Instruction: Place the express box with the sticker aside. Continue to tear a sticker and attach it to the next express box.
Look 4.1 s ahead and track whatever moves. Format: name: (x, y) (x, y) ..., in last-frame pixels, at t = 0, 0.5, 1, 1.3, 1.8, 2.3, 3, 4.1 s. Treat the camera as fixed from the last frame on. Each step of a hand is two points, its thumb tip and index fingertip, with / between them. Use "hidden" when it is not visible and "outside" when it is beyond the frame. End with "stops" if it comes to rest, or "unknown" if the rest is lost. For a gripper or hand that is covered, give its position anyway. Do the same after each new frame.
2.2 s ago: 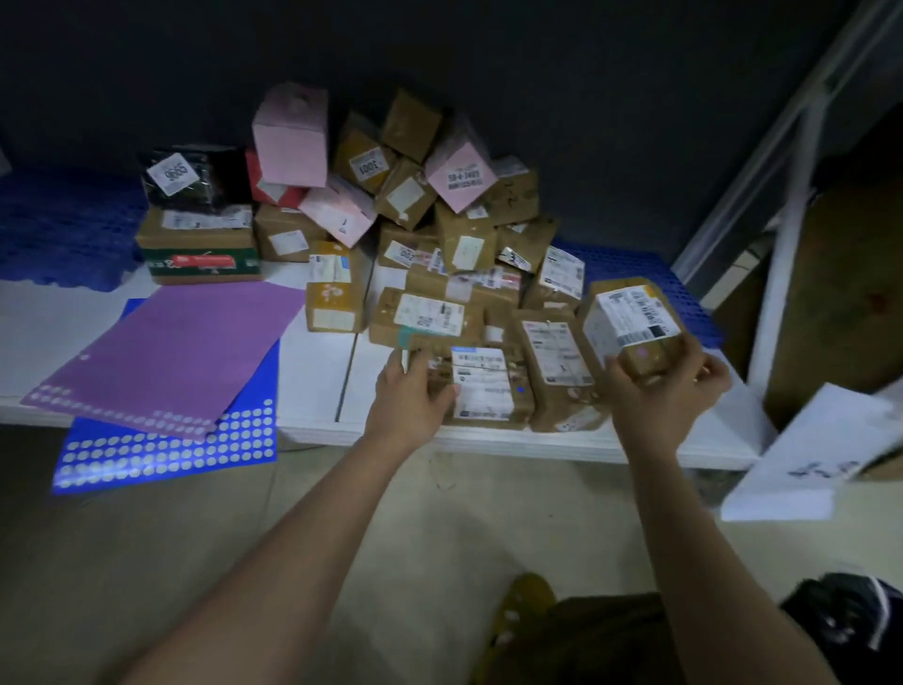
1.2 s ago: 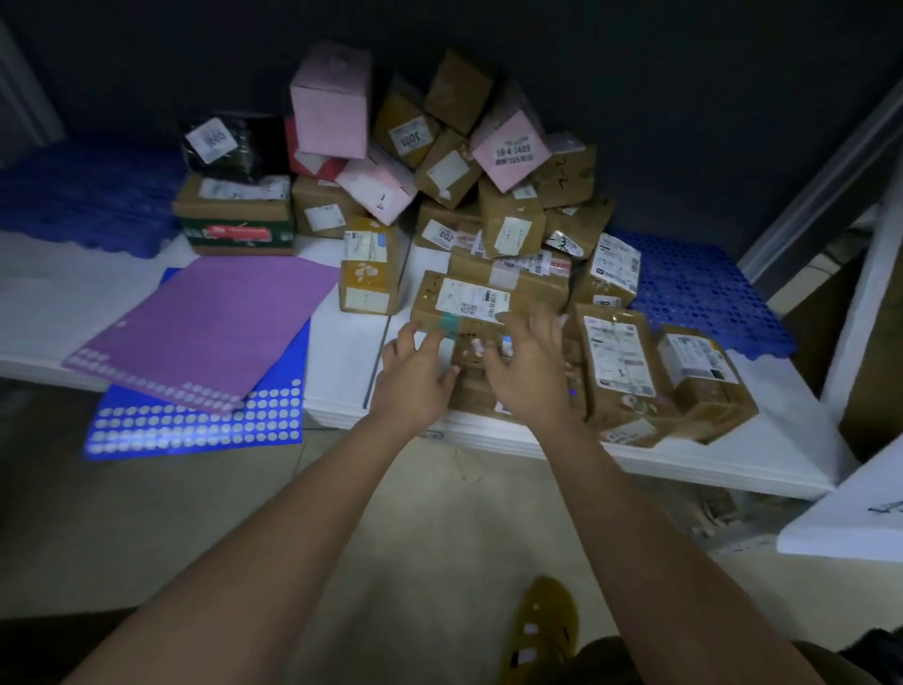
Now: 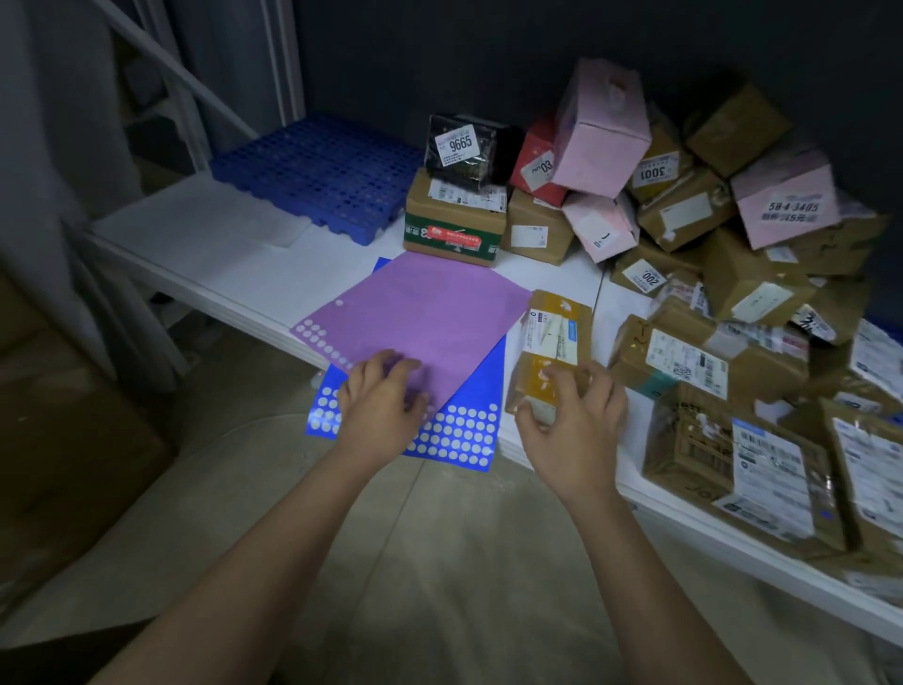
purple sticker sheet: (416, 322) (415, 327) (398, 308) stops
blue sticker sheet: (451, 417) (395, 421) (437, 395) (433, 391) (451, 370) (452, 368) (451, 374) (429, 400)
left hand: (423, 390)/(415, 355) (370, 403)/(308, 361) (407, 404)/(386, 370) (418, 419)/(413, 395) (431, 419)/(431, 410) (442, 409)/(431, 415) (432, 404)/(433, 405) (543, 403)/(539, 396)
right hand: (528, 397)/(548, 376) (420, 421)/(431, 400) (462, 399)/(465, 371) (449, 432)/(455, 397) (453, 425)/(455, 406) (453, 416)/(453, 404) (451, 424)/(453, 410) (604, 403)/(600, 400)

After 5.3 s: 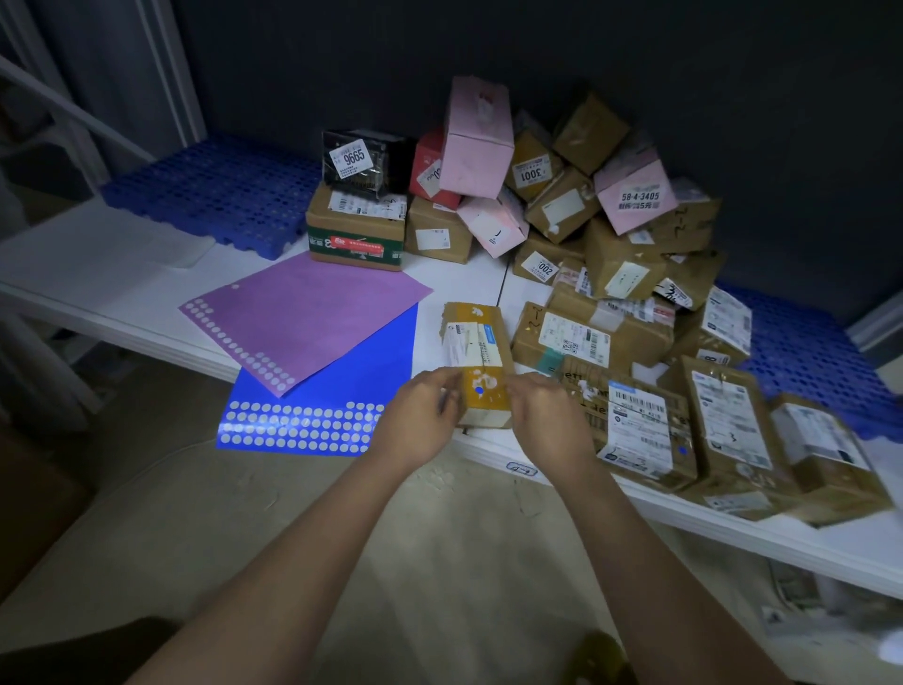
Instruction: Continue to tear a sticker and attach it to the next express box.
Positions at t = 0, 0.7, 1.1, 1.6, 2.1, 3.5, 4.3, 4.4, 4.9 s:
yellow-brown printed box: (476, 360) (472, 295) (455, 282) (456, 301) stops
flat brown box with teal tape: (570, 343) (540, 342) (528, 354) (518, 357) (496, 367) (481, 386) stops
brown box with blue-and-white label: (635, 428) (635, 428) (635, 428) (626, 427) (626, 395) stops
left hand: (457, 384)/(463, 362) (452, 321)/(445, 300) (439, 326)/(447, 291) (512, 379)/(490, 346) (495, 396)/(452, 351) (242, 361)/(230, 350) (254, 370)/(238, 374) (257, 372)/(233, 373) (265, 376)/(232, 369)
right hand: (522, 394)/(503, 386) (522, 352)/(529, 330) (493, 375)/(512, 357) (548, 446)/(552, 376) (501, 413)/(516, 359) (269, 369)/(293, 332) (291, 388)/(296, 367) (290, 388)/(296, 378) (294, 370)/(291, 368)

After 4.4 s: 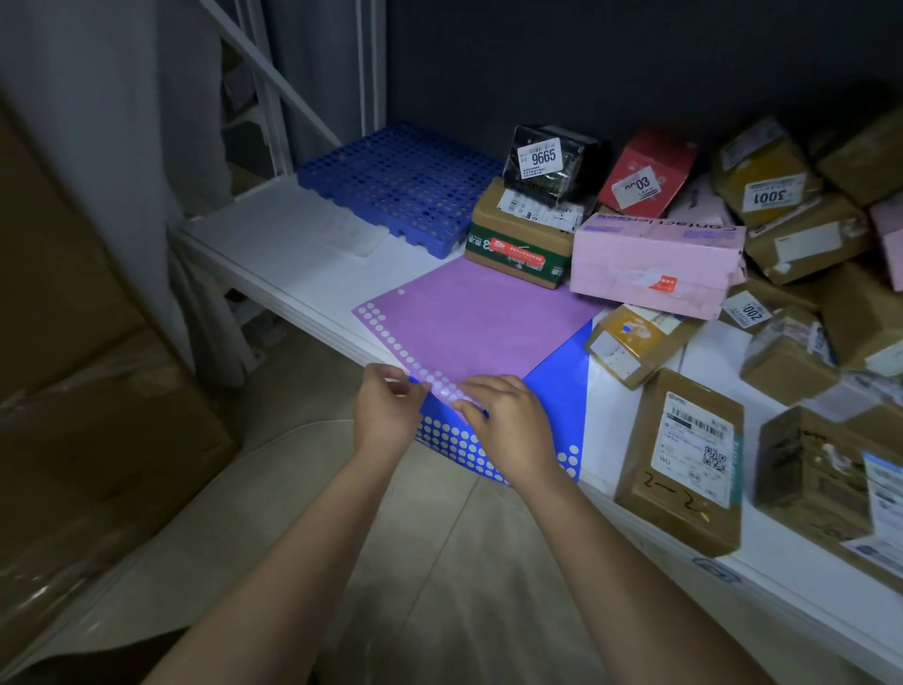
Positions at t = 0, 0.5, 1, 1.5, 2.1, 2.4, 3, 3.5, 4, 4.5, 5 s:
flat brown box with teal tape: (687, 459) (687, 459) (687, 459) (687, 459) (702, 461) (705, 463) (708, 463) (745, 447) stops
pink contact lenses box: (656, 264) (656, 264) (656, 264) (656, 264) (656, 264) (656, 264) (656, 264) (656, 264) (656, 264) (656, 259) (764, 354)
left hand: (426, 382)/(404, 379) (436, 390)/(408, 377) (437, 387)/(408, 373) (440, 380)/(402, 370) (691, 494)/(672, 443) (705, 507)/(684, 439) (706, 505)/(682, 438) (727, 508)/(727, 441) (649, 388)/(652, 352) (616, 336)/(618, 306) (682, 275)/(635, 303)
right hand: (457, 408)/(461, 396) (467, 390)/(463, 387) (450, 381)/(448, 389) (492, 368)/(485, 367) (753, 496)/(749, 489) (754, 513)/(751, 509) (791, 549)/(750, 534) (751, 525)/(782, 509) (704, 387)/(716, 361) (725, 245)/(708, 281) (873, 421)/(845, 401)

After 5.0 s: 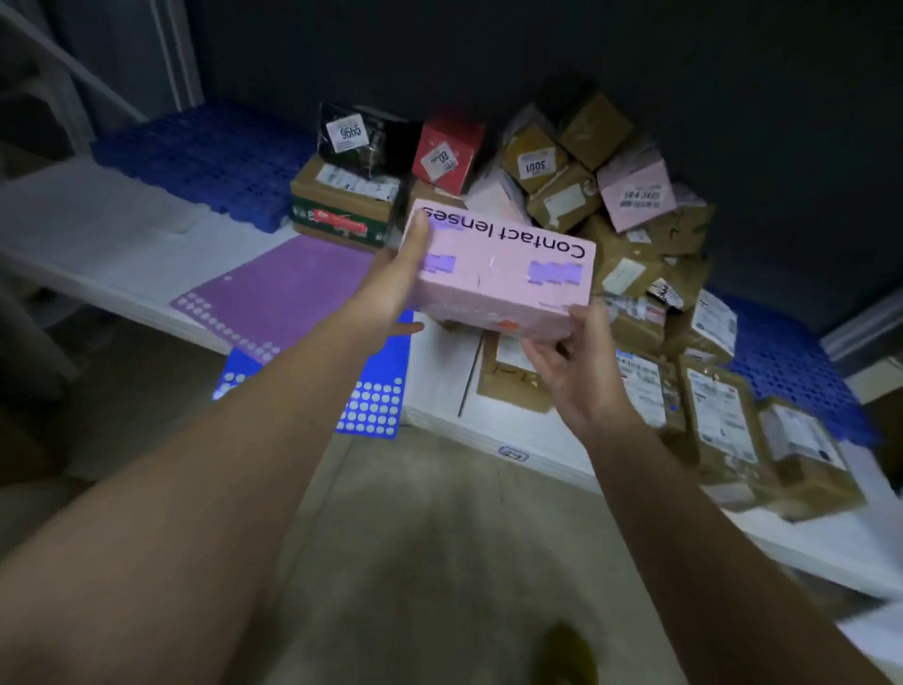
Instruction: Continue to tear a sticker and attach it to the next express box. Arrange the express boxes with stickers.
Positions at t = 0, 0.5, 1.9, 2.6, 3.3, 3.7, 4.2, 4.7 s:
blue sticker sheet: (370, 388) (370, 388) (370, 388) (370, 388) (333, 359) (332, 357) (307, 374) (307, 374)
pink contact lenses box: (498, 271) (442, 328) (447, 356) (436, 339) stops
left hand: (424, 212)/(417, 246) (358, 286)/(363, 275) (380, 375)/(389, 375) (281, 402)/(242, 400) (311, 387)/(311, 380) (312, 375)/(311, 387) (308, 344)/(315, 348) (410, 357)/(415, 348)
right hand: (562, 307)/(551, 298) (515, 416)/(554, 295) (456, 380)/(451, 401) (333, 403)/(339, 385) (325, 391)/(329, 384) (326, 397)/(332, 385) (333, 348)/(323, 357) (430, 356)/(427, 356)

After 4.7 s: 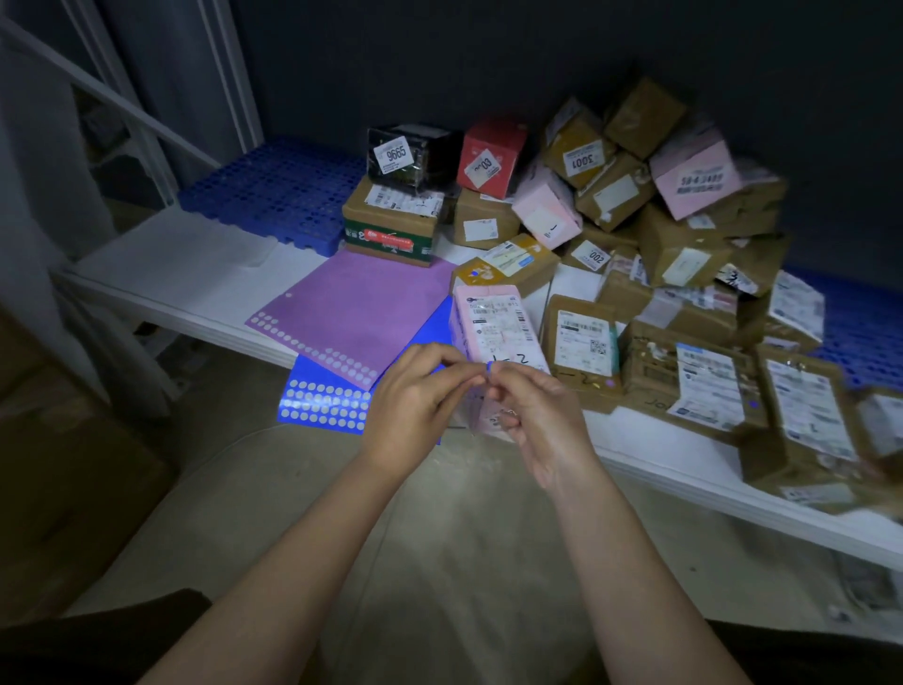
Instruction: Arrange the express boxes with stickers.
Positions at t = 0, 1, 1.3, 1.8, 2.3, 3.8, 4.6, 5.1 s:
pink contact lenses box: (497, 339) (501, 350) (508, 345) (605, 319) stops
brown box marked 3-1: (785, 314) (785, 314) (785, 314) (785, 314) (785, 314) (842, 266) (521, 279) (500, 342)
left hand: (473, 372)/(476, 362) (511, 385)/(491, 344) (514, 379)/(497, 345) (619, 352)/(591, 309) (631, 279)/(606, 243) (773, 299)/(753, 277) (500, 280)/(493, 282) (381, 364)/(385, 352)
right hand: (491, 369)/(489, 370) (550, 376)/(546, 364) (532, 392)/(536, 357) (631, 355)/(632, 330) (676, 263)/(695, 249) (812, 283)/(902, 285) (491, 348)/(572, 289) (475, 384)/(532, 344)

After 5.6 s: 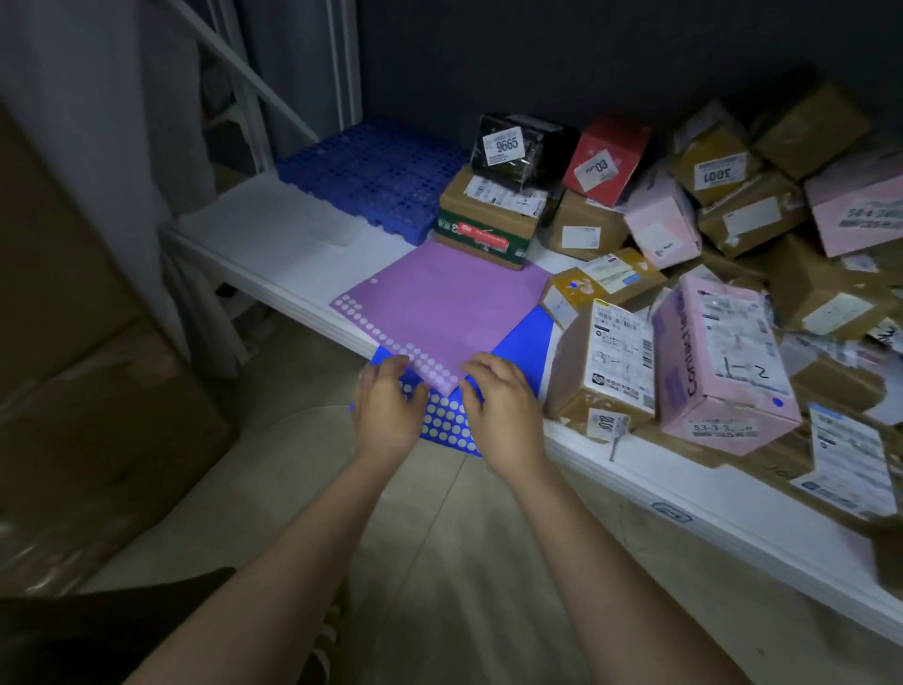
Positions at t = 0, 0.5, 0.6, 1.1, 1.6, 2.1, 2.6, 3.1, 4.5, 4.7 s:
purple sticker sheet: (440, 308) (450, 314) (451, 317) (453, 311) (449, 308) (452, 315) (460, 323) stops
brown box marked 3-1: (604, 367) (604, 367) (604, 367) (604, 367) (604, 367) (604, 367) (610, 368) (596, 365) (598, 364) (614, 350)
left hand: (420, 389)/(407, 365) (402, 364)/(393, 347) (404, 364)/(389, 343) (412, 365)/(382, 333) (408, 363)/(382, 328) (421, 346)/(405, 321) (612, 378)/(604, 340) (585, 381)/(587, 349) (588, 380)/(588, 349) (593, 376)/(596, 345)
right hand: (465, 384)/(463, 373) (439, 389)/(451, 364) (444, 396)/(453, 369) (428, 364)/(429, 354) (425, 360)/(421, 361) (469, 352)/(463, 356) (661, 394)/(654, 389) (652, 395)/(637, 389) (623, 417)/(629, 378) (617, 427)/(644, 373)

